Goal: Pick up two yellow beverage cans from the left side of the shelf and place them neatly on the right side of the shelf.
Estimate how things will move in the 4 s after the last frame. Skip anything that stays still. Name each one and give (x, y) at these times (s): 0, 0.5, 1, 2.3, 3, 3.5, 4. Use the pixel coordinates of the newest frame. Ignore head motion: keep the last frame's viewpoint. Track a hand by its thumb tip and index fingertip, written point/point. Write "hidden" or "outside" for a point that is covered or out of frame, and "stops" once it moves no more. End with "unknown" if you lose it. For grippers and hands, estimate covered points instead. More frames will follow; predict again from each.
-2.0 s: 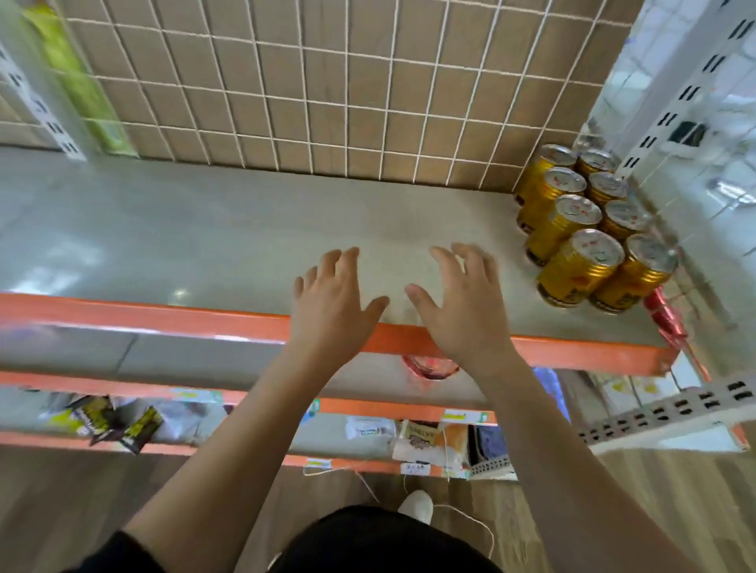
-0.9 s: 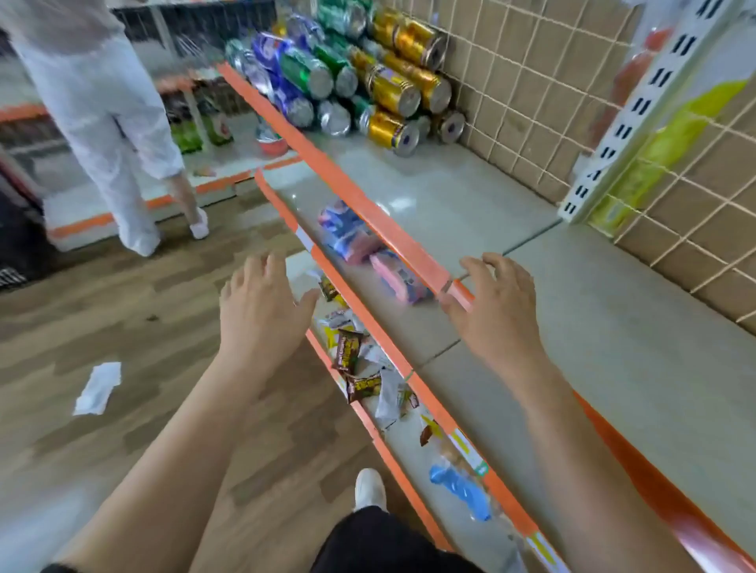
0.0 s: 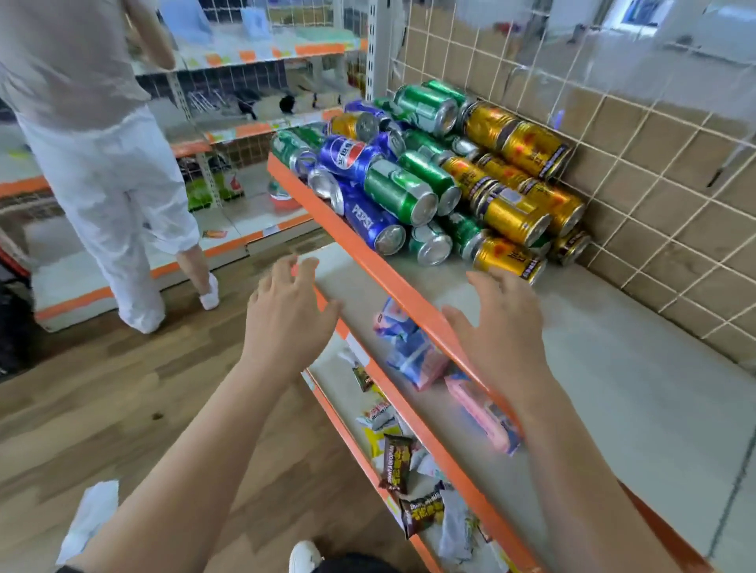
yellow beverage can: (465, 177) (465, 177) (465, 177) (473, 166) (491, 162) (606, 332) outside
yellow beverage can: (510, 213) (510, 213) (510, 213) (519, 194) (537, 231) (661, 439) outside
left hand: (339, 297)/(314, 258) (410, 180)/(397, 142) (457, 150)/(462, 115) (471, 165)/(495, 150) (507, 170)/(546, 146) (622, 353)/(684, 329) outside
right hand: (447, 309)/(469, 279) (464, 225)/(493, 204) (481, 185)/(512, 166) (482, 195)/(529, 171) (537, 192)/(574, 206) (744, 424)/(706, 435) outside

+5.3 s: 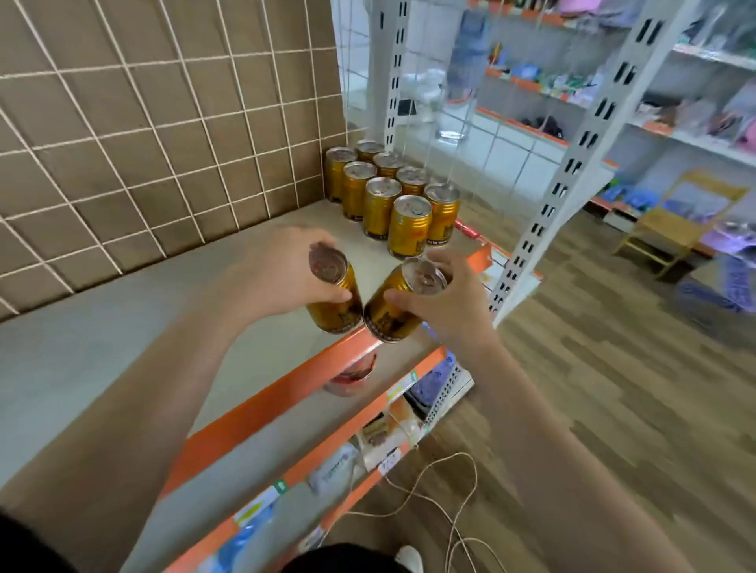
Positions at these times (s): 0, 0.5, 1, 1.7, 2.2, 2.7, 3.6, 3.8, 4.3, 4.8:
yellow beverage can: (333, 292) (310, 240) (296, 210) (337, 193) (332, 200) (340, 197) stops
yellow beverage can: (404, 300) (359, 245) (319, 186) (305, 177) stops
left hand: (351, 293)/(338, 243) (330, 227)/(311, 204) (311, 202)/(291, 171) (344, 185)/(326, 153) (342, 197)/(307, 175) (344, 196)/(313, 176) (320, 167)/(301, 166) (319, 176)/(299, 170) (319, 194)/(283, 191) (76, 454)/outside
right hand: (382, 289)/(420, 251) (341, 225)/(350, 188) (300, 174)/(303, 147) (334, 155)/(340, 145) (362, 167)/(362, 147) (366, 167)/(366, 146) (370, 172)/(378, 150) (373, 176)/(380, 154) (340, 178)/(338, 156) (197, 357)/(186, 311)

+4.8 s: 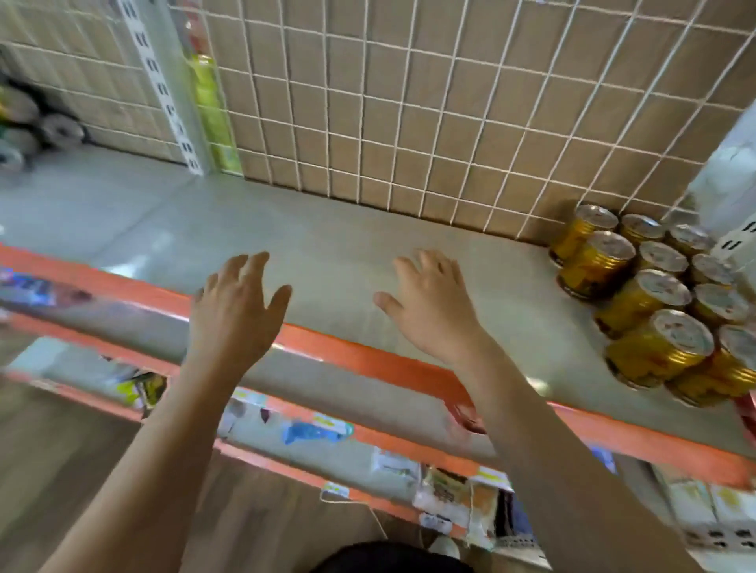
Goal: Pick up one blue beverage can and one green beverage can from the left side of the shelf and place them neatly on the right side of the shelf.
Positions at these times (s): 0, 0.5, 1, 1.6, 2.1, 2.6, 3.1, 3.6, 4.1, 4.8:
left hand: (285, 286)/(263, 257) outside outside outside outside outside outside outside outside outside
right hand: (375, 291)/(397, 258) (70, 370)/(104, 330) outside outside outside outside outside outside outside outside

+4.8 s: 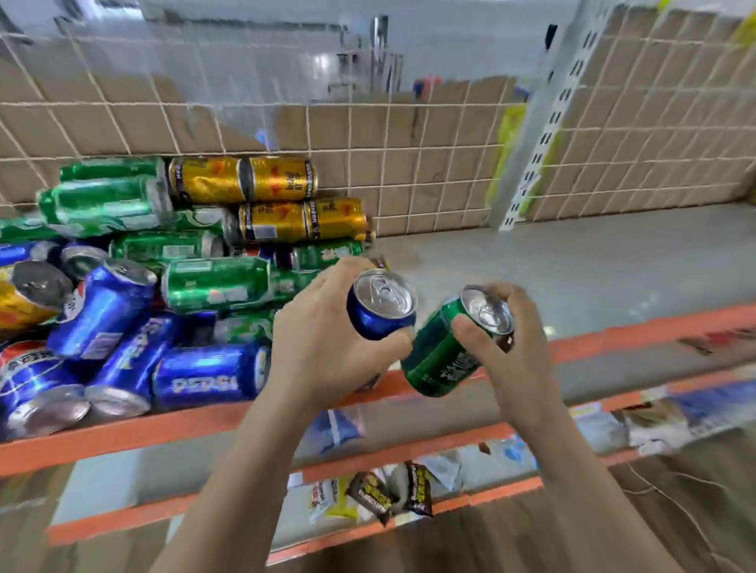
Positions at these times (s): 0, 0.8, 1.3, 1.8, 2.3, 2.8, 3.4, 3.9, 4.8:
blue Pepsi can: (380, 312) outside outside (755, 199) (725, 183) (712, 182) (688, 181) (667, 184) (667, 184)
green Sprite can: (455, 343) outside outside outside outside outside outside outside outside
left hand: (410, 330)/(384, 278) outside outside outside/(725, 184) (718, 182)/(693, 170) (706, 181)/(678, 168) (681, 176)/(650, 167) (657, 175)/(625, 170) (651, 195)/(622, 170)
right hand: (460, 322)/(470, 292) outside outside outside (731, 183)/(731, 171) (728, 172)/(731, 163) (729, 176)/(731, 164) (708, 192)/(726, 169) (726, 195)/(745, 165)

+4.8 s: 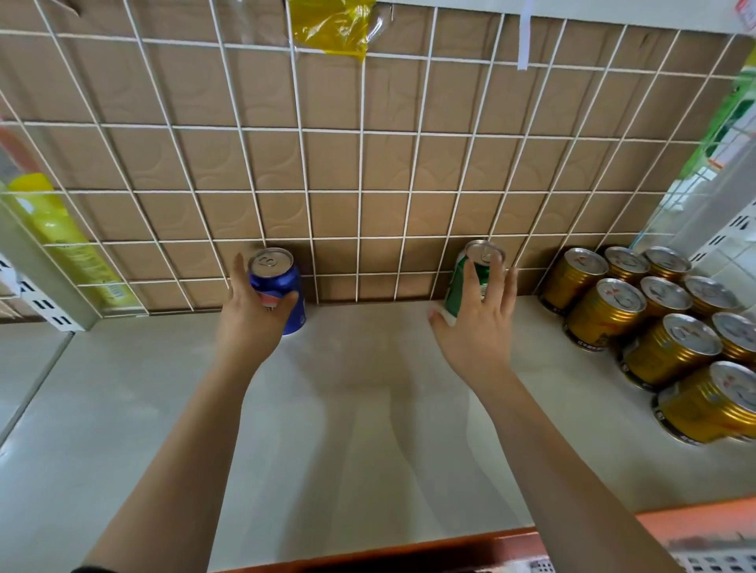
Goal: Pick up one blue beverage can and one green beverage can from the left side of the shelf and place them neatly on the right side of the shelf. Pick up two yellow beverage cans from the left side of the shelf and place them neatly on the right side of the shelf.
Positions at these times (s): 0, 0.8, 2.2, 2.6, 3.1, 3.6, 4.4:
left hand: (294, 296)/(247, 253) (219, 516)/(141, 459) unknown
right hand: (433, 303)/(473, 256) (384, 509)/(409, 430) outside outside outside outside outside

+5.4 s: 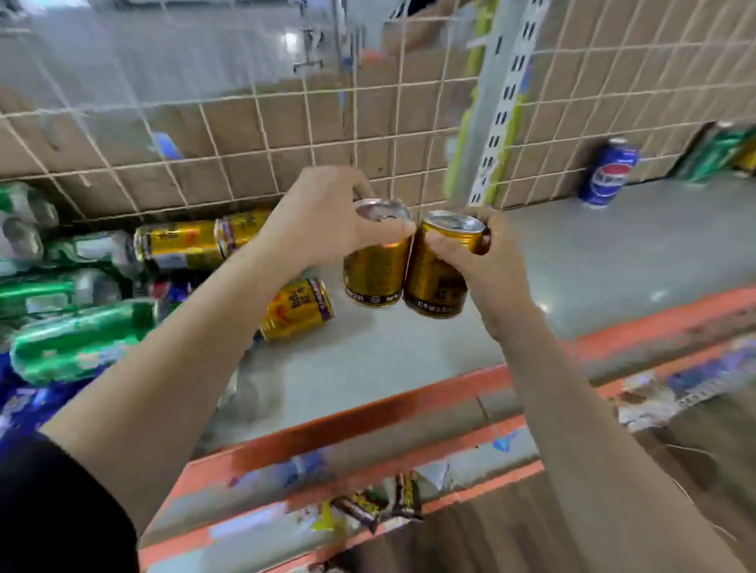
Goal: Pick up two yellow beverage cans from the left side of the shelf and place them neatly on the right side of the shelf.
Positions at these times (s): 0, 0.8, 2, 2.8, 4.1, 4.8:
yellow beverage can: (378, 256) outside outside outside outside outside
yellow beverage can: (443, 265) outside outside outside outside outside
left hand: (415, 223)/(377, 211) outside outside outside outside outside
right hand: (419, 235)/(449, 215) outside outside outside outside outside

